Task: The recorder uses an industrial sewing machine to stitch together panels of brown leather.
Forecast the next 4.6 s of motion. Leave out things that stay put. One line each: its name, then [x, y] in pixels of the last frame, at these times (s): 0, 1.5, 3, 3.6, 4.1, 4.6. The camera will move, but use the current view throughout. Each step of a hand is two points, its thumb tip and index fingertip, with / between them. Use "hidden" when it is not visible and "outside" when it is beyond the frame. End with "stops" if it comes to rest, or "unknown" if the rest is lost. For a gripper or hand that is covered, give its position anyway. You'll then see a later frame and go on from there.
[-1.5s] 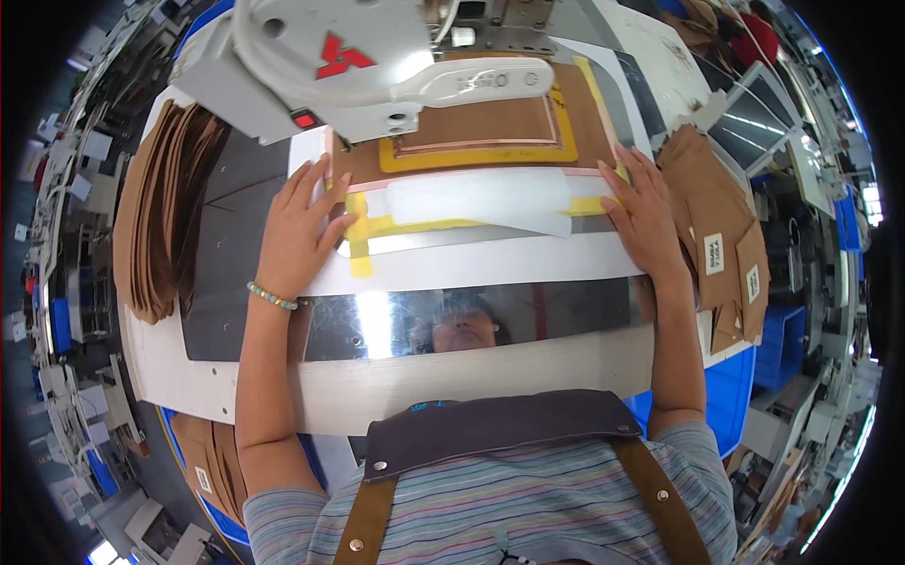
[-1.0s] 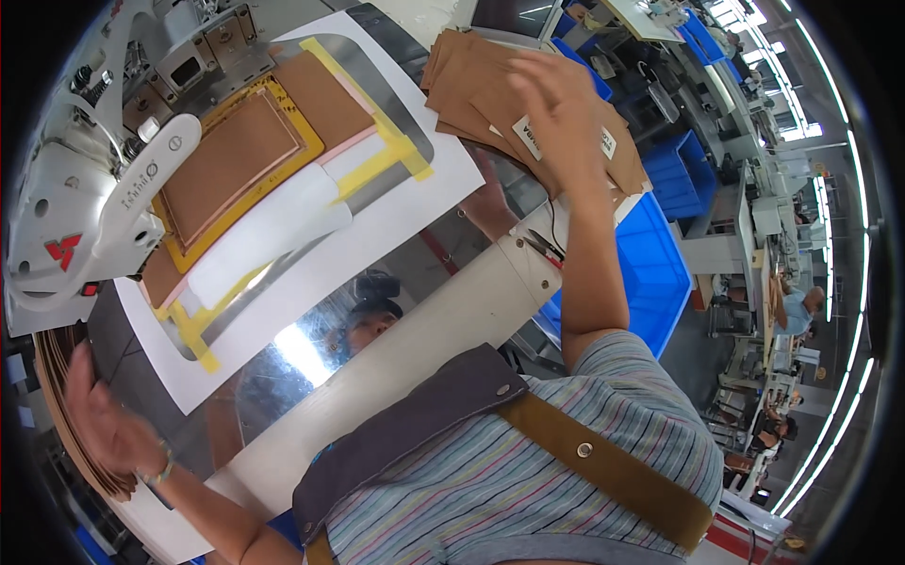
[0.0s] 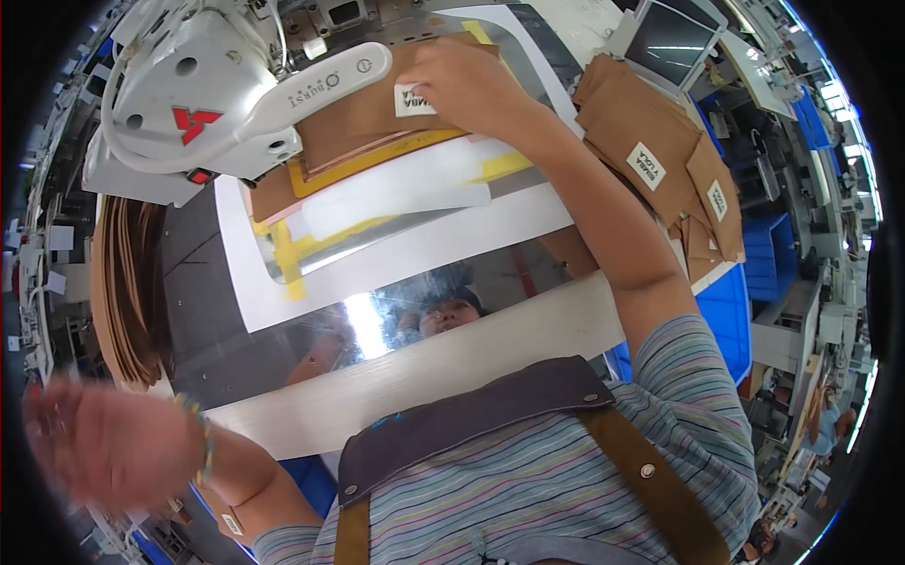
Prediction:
brown pocket piece with white label: [389, 99] [383, 104] [367, 156] [383, 167] stops
right hand: [419, 86]/[400, 79] [349, 155]/[316, 167] [344, 154]/[320, 159] [414, 151]/[391, 145] [470, 151]/[443, 129] [469, 152]/[439, 127]

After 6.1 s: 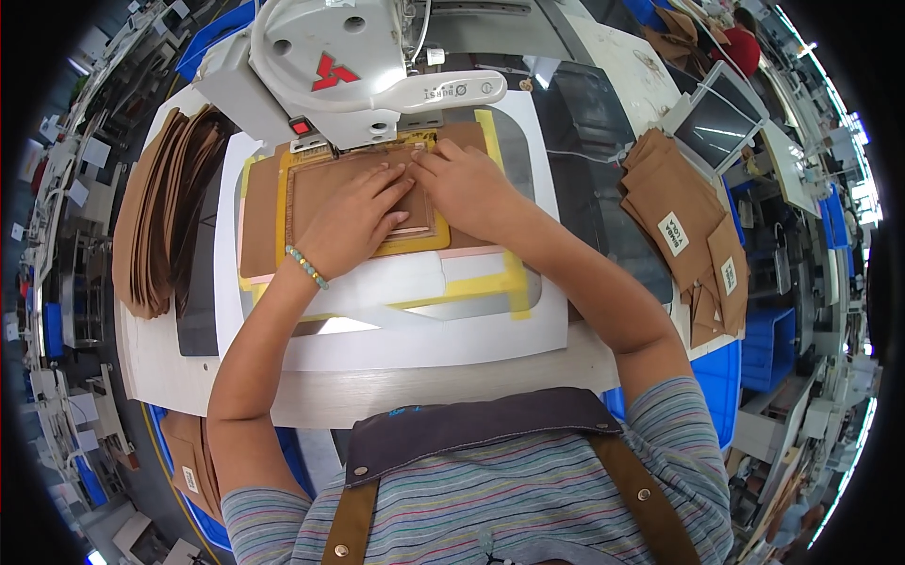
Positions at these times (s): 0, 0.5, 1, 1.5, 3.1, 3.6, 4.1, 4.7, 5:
brown pocket piece with white label: [339, 188] [315, 195] [327, 189] [327, 192] [313, 150] [322, 149] [322, 149] [322, 149] [448, 127]
large brown leather panel: [262, 219] [262, 219] [262, 219] [262, 219] [262, 219] [262, 219] [262, 219] [357, 161] [358, 163]
left hand: [398, 216]/[407, 181] [380, 207]/[389, 176] [341, 245]/[354, 214] [361, 261]/[379, 222] [335, 170]/[346, 160] [266, 198]/[279, 183] [266, 189]/[274, 169] [344, 150]/[338, 138] [341, 149]/[341, 136]
right hand: [432, 190]/[420, 172] [423, 208]/[412, 187] [419, 241]/[387, 224] [418, 252]/[390, 237] unknown

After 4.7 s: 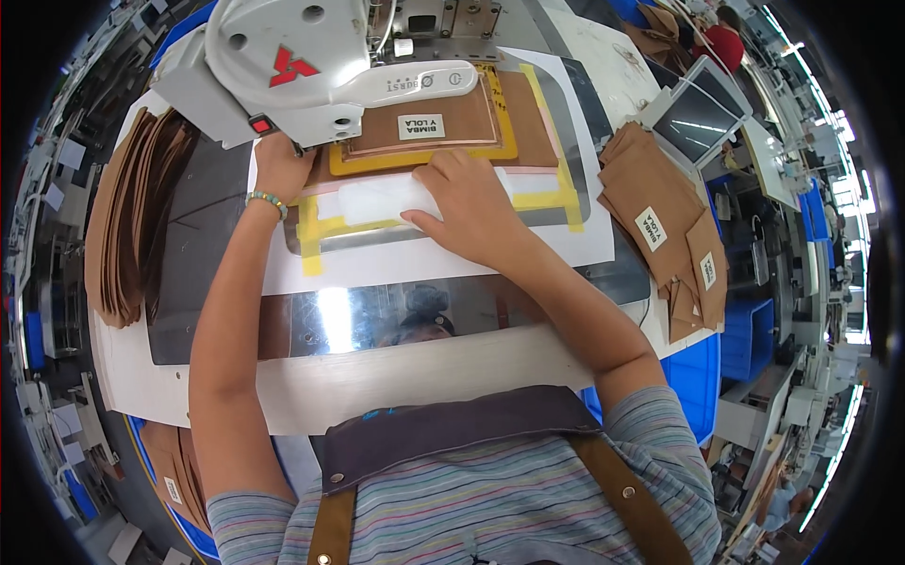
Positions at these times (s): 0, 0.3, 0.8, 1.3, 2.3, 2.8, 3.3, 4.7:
brown pocket piece with white label: [421, 120] [418, 120] [190, 194] [169, 461] [189, 500] [178, 477] stops
large brown leather panel: [322, 158] [324, 161] [168, 200] [161, 445] [183, 473] [172, 444] stops
thin white strip: hidden hidden hidden hidden hidden hidden [386, 210] [473, 160]
left hand: [312, 146]/[307, 134] [310, 145]/[309, 132] [120, 223]/[119, 200] [151, 509]/[140, 502] [165, 459]/[157, 466] [225, 266]/[225, 241] [380, 228]/[368, 199] [321, 202]/[320, 183]
right hand: [414, 213]/[418, 175] [426, 229]/[422, 191] [427, 214]/[428, 181] [429, 199]/[423, 180] [420, 213]/[417, 191] [410, 207]/[406, 191] [407, 216]/[406, 196] [481, 86]/[481, 89]

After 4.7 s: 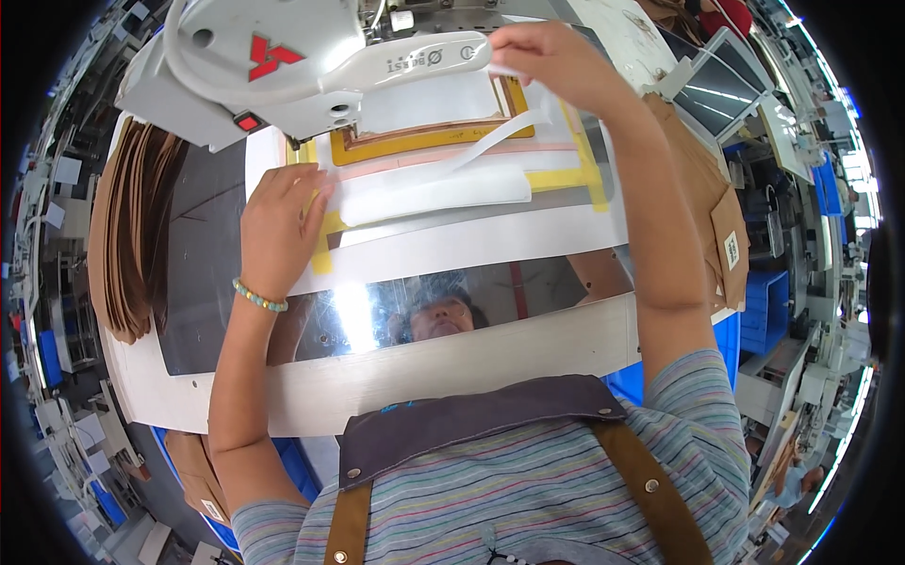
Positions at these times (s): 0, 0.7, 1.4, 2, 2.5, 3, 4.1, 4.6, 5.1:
thin white strip: [488, 141] [549, 80] [382, 123] [449, 111] [436, 110] [434, 115] [406, 115] hidden hidden
left hand: [324, 194]/[322, 174] [391, 231]/[407, 188] [362, 209]/[340, 162] [357, 197]/[333, 148] [359, 197]/[333, 158] [356, 198]/[334, 152] [369, 195]/[345, 159] [234, 157]/[211, 132] [113, 208]/[114, 211]
right hand: [490, 58]/[489, 61] [584, 88]/[585, 86] [414, 121]/[409, 122] [499, 103]/[499, 104] [507, 111]/[503, 113] [509, 116]/[503, 120] [455, 117]/[452, 120] [543, 95]/[529, 94] [564, 98]/[549, 94]

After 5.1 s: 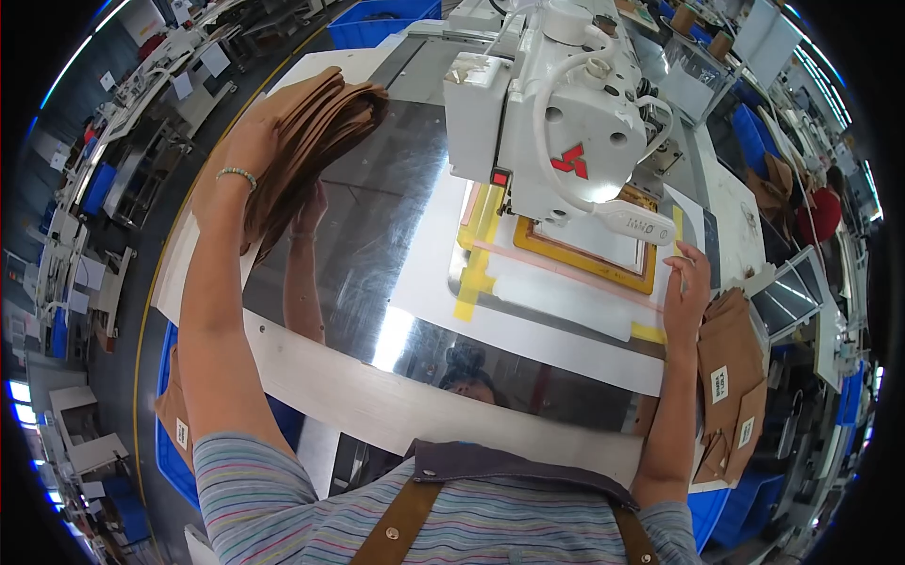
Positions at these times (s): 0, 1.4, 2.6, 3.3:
large brown leather panel: [294, 106] [327, 211] [386, 217] [411, 224]
left hand: [273, 129]/[271, 131] [366, 286]/[363, 278] [351, 292]/[345, 271] [306, 292]/[315, 279]
right hand: [678, 271]/[670, 263] [434, 279]/[409, 257] [460, 264]/[459, 255] [509, 281]/[510, 282]

